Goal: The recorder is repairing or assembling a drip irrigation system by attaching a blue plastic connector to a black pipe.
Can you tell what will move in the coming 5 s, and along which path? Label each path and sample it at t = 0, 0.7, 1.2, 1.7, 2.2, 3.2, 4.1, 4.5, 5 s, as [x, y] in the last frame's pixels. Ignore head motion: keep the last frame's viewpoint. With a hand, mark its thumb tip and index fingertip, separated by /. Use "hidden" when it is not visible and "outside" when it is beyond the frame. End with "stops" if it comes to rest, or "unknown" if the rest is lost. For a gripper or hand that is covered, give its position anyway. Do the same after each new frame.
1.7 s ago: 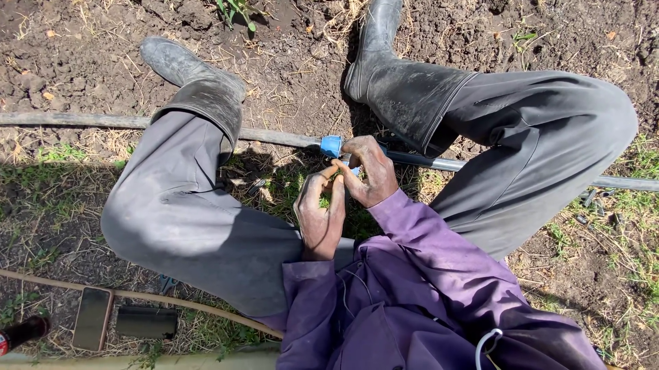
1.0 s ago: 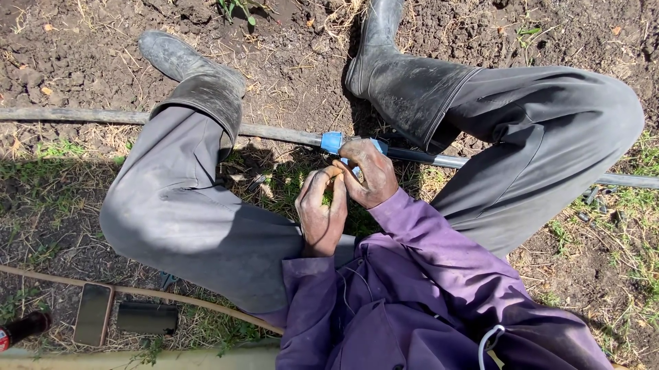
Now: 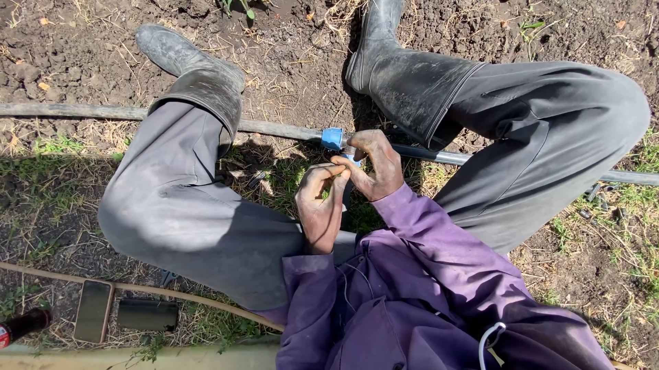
left hand: [345, 175]/[340, 172] [343, 175]/[340, 165] [338, 174]/[336, 164] [339, 176]/[339, 167] [355, 181]/[345, 163] [332, 172]/[334, 166] [334, 170]/[336, 162] [338, 173]/[336, 165] [328, 171]/[330, 165]
right hand: [333, 164]/[351, 142] [338, 156]/[362, 162] [347, 156]/[361, 159] [348, 159]/[361, 164] [351, 161]/[360, 160] [338, 159]/[351, 146] [338, 160]/[346, 149] [338, 161]/[345, 151] [334, 158]/[348, 144]

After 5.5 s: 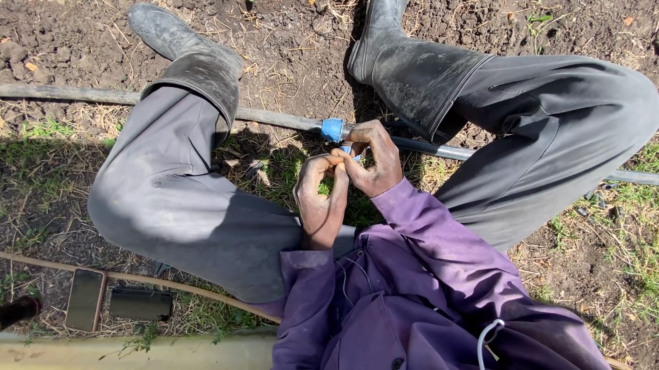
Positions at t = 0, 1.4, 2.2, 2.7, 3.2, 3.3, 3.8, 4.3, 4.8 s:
blue and black tee pipe connector: [347, 136] [347, 136] [347, 136] [354, 139] [356, 143] [354, 143] [360, 136] [365, 139] [396, 124]
small green plant sprig: hidden hidden [301, 98] [311, 101] [311, 100] [314, 99] [318, 113] [351, 111] [393, 118]
left hand: [342, 168]/[337, 162] [349, 168]/[341, 162] [303, 113]/[295, 103] [302, 100]/[302, 96] [301, 98]/[302, 94] [302, 98]/[303, 95] [310, 112]/[308, 104] [345, 114]/[345, 103] [386, 125]/[384, 113]
right hand: [334, 154]/[351, 138] [340, 145]/[361, 128] [357, 102]/[369, 89] [366, 157]/[367, 123] [365, 154]/[370, 121] [368, 155]/[369, 124] [369, 154]/[369, 127] [368, 153]/[372, 119] [393, 125]/[408, 102]

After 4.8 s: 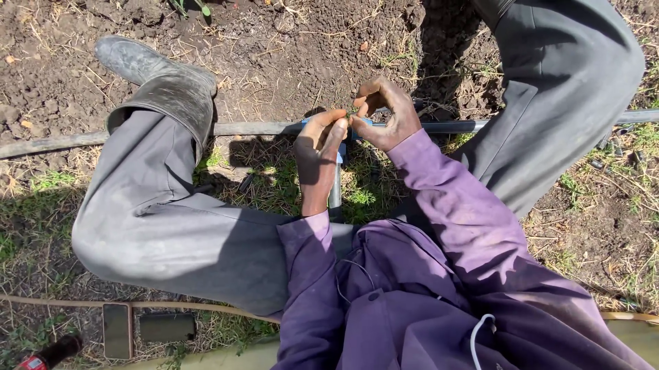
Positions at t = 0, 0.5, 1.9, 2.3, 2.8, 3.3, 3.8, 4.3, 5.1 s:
small green plant sprig: [350, 113] [356, 122] [347, 122] [353, 123] [348, 127] [349, 125] [341, 123] [354, 123] [356, 118]
left hand: [343, 122]/[341, 110] [353, 134]/[351, 123] [340, 129]/[336, 122] [351, 134]/[348, 124] [349, 135]/[344, 122] [350, 135]/[347, 127] [338, 130]/[337, 124] [348, 131]/[348, 124] [352, 130]/[350, 124]
right hand: [351, 120]/[362, 93] [352, 125]/[366, 94] [349, 126]/[360, 94] [355, 122]/[361, 94] [351, 122]/[356, 99] [348, 126]/[351, 107] [345, 126]/[352, 103] [347, 125]/[355, 100] [348, 119]/[360, 93]

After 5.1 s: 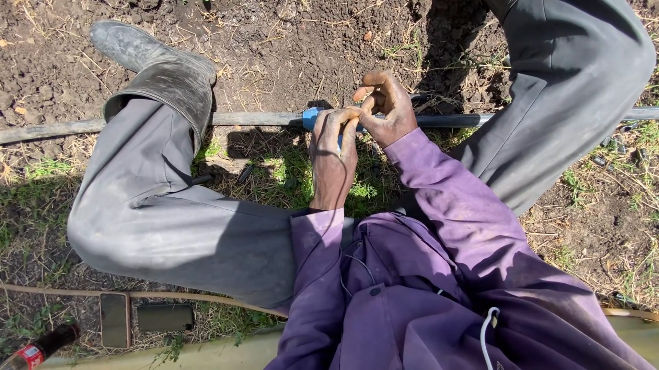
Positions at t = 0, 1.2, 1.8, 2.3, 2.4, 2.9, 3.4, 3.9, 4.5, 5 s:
right hand: [351, 111]/[364, 84] [354, 111]/[369, 85] [357, 107]/[377, 83] [357, 106]/[380, 77] [357, 108]/[378, 80] [355, 106]/[378, 82] [354, 109]/[375, 84] stops

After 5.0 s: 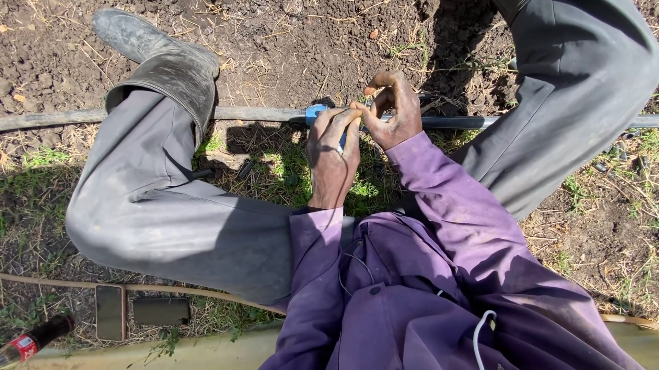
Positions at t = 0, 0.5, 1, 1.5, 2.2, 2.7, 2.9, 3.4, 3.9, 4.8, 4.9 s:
blue and black tee pipe connector: [333, 120] [333, 120] [333, 120] [343, 123] [334, 126] [332, 126] [329, 129] [322, 126] [319, 123] [327, 125] [331, 125]
small green plant sprig: [362, 110] [336, 112] [330, 117] hidden hidden hidden hidden hidden hidden hidden hidden
left hand: [357, 122]/[355, 114] [337, 118]/[332, 114] [325, 122]/[319, 114] [307, 131]/[299, 122] [328, 104]/[332, 110] [326, 105]/[318, 112] [325, 106]/[310, 121] [322, 106]/[312, 114] [320, 105]/[306, 118] [325, 107]/[311, 118] [325, 105]/[311, 117]
right hand: [353, 106]/[374, 85] [354, 107]/[373, 84] [354, 105]/[375, 83] [361, 124]/[369, 91] [362, 137]/[362, 131] [362, 144]/[352, 125] [362, 132]/[356, 104] [362, 144]/[351, 125] [354, 138]/[342, 118] [362, 145]/[353, 130] [362, 142]/[353, 120]

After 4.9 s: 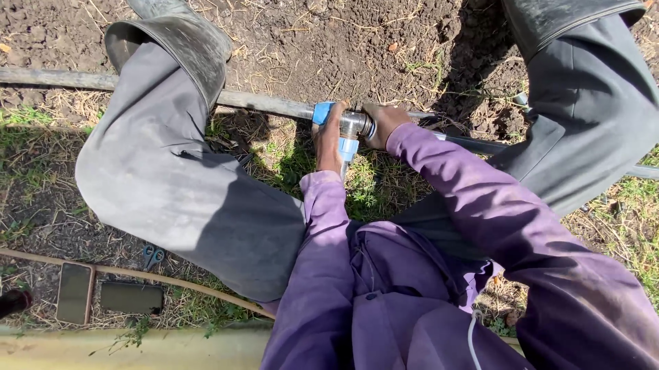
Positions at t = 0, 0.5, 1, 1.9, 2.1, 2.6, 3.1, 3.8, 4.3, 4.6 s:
left hand: [341, 105]/[322, 115] [337, 102]/[336, 109] [337, 105]/[339, 111] [334, 109]/[328, 115] [335, 109]/[318, 125] [334, 105]/[327, 114] [333, 106]/[319, 118] [333, 107]/[322, 116] [334, 108]/[320, 123] [333, 109]/[325, 109]
right hand: [368, 148]/[362, 125] [366, 142]/[357, 120] [364, 153]/[357, 133] [363, 154]/[359, 126] [368, 146]/[371, 118] [366, 152]/[359, 142] [362, 143]/[355, 116] [363, 143]/[365, 115] [365, 153]/[355, 137] [361, 147]/[364, 113]

